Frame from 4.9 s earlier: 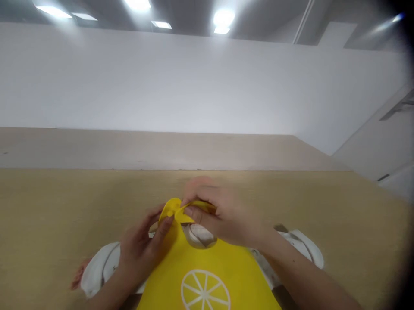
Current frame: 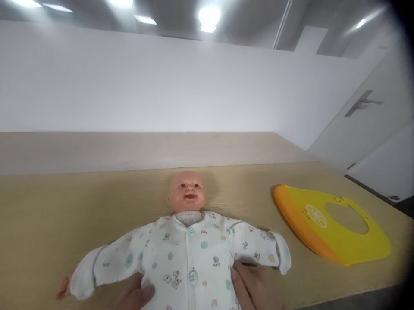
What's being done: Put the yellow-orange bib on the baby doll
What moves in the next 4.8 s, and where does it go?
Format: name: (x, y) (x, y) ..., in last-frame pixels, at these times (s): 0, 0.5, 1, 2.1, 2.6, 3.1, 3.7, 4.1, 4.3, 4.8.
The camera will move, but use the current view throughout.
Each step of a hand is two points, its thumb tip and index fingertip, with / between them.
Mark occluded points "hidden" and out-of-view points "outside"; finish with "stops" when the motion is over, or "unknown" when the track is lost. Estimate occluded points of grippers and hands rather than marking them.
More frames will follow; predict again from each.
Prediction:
baby doll in white pajamas: (191, 265) (195, 267) (201, 256) (187, 188) stops
right hand: (233, 277)/(235, 288) (215, 189)/(209, 197) (208, 172)/(193, 186) (194, 125)/(186, 136) (193, 141)/(186, 152) (193, 145)/(187, 153) (229, 169)/(230, 165) (235, 173)/(235, 172) (237, 171)/(237, 173) (237, 170)/(236, 177)

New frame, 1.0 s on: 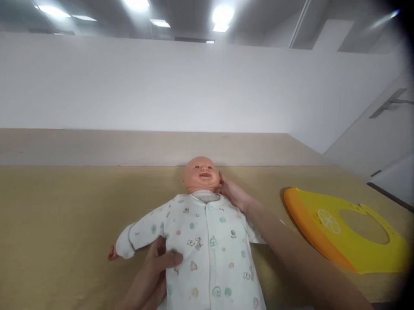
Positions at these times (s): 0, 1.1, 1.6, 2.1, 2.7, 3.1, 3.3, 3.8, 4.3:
baby doll in white pajamas: (210, 248) (197, 185) (197, 186) (197, 188) (196, 185) (197, 186) (197, 187) (195, 187) (198, 181)
right hand: (218, 171)/(203, 184) (206, 125)/(197, 135) (204, 140)/(197, 150) (204, 144)/(197, 152) (238, 169)/(239, 165) (244, 173)/(244, 173) (246, 172)/(246, 173) (246, 171)/(246, 177) (250, 168)/(246, 172)

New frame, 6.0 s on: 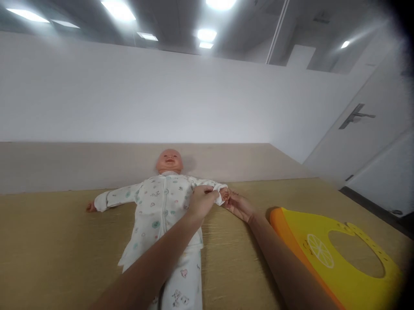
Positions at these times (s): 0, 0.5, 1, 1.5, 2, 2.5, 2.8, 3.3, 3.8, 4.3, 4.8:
left hand: (219, 194)/(217, 198) (217, 187)/(211, 193) (216, 184)/(212, 187) (214, 186)/(209, 189) (220, 187)/(216, 188) (219, 189)/(217, 194) (218, 188)/(216, 192) (215, 188)/(213, 186) (213, 191)/(208, 186) (215, 190)/(212, 188) (216, 189)/(214, 188)
right hand: (226, 191)/(223, 191) (227, 192)/(223, 192) (226, 191)/(224, 192) (223, 190)/(221, 187) (221, 187)/(214, 190) (225, 187)/(220, 189) stops

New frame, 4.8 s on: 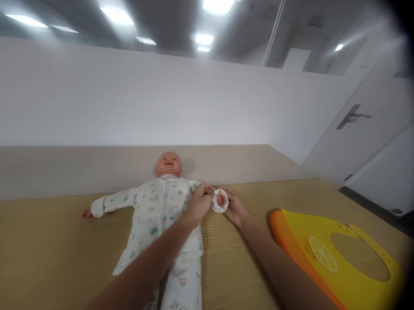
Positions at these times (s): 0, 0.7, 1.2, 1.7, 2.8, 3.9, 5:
left hand: (216, 193)/(214, 191) (210, 193)/(211, 192) (208, 196)/(212, 193) (207, 195)/(211, 194) (200, 197)/(207, 184) (213, 204)/(212, 183) (222, 197)/(224, 185)
right hand: (219, 191)/(222, 191) (216, 192)/(219, 192) (221, 188)/(222, 191) (217, 190)/(219, 191) (232, 194)/(234, 200) (239, 190)/(238, 192) (228, 187)/(229, 192)

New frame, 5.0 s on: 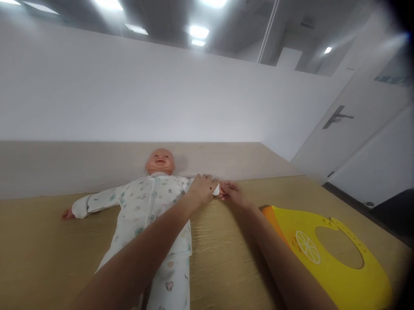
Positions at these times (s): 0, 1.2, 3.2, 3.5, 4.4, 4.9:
left hand: (213, 195)/(216, 183) (218, 190)/(219, 181) (217, 189)/(219, 190) (221, 178)/(222, 182) (214, 177)/(217, 177) (215, 185)/(220, 188)
right hand: (220, 185)/(221, 191) (222, 186)/(223, 187) (213, 202)/(218, 205) (213, 204)/(216, 206) (216, 194)/(218, 203) (216, 195)/(218, 204)

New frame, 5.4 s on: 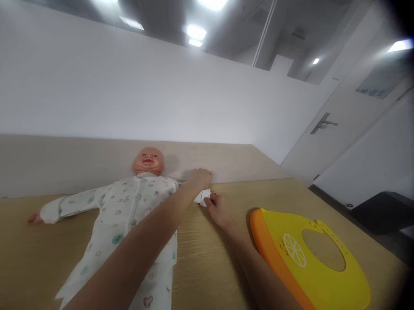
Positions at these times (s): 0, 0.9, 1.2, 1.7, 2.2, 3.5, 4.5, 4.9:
baby doll in white pajamas: (133, 217) (134, 216) (133, 217) (134, 217) (133, 218) (146, 227) (152, 228) (151, 229)
right hand: (206, 198)/(206, 206) (213, 195)/(209, 196) (213, 196)/(210, 193) (213, 197)/(212, 197) (213, 197)/(214, 199) (216, 201)/(216, 201) stops

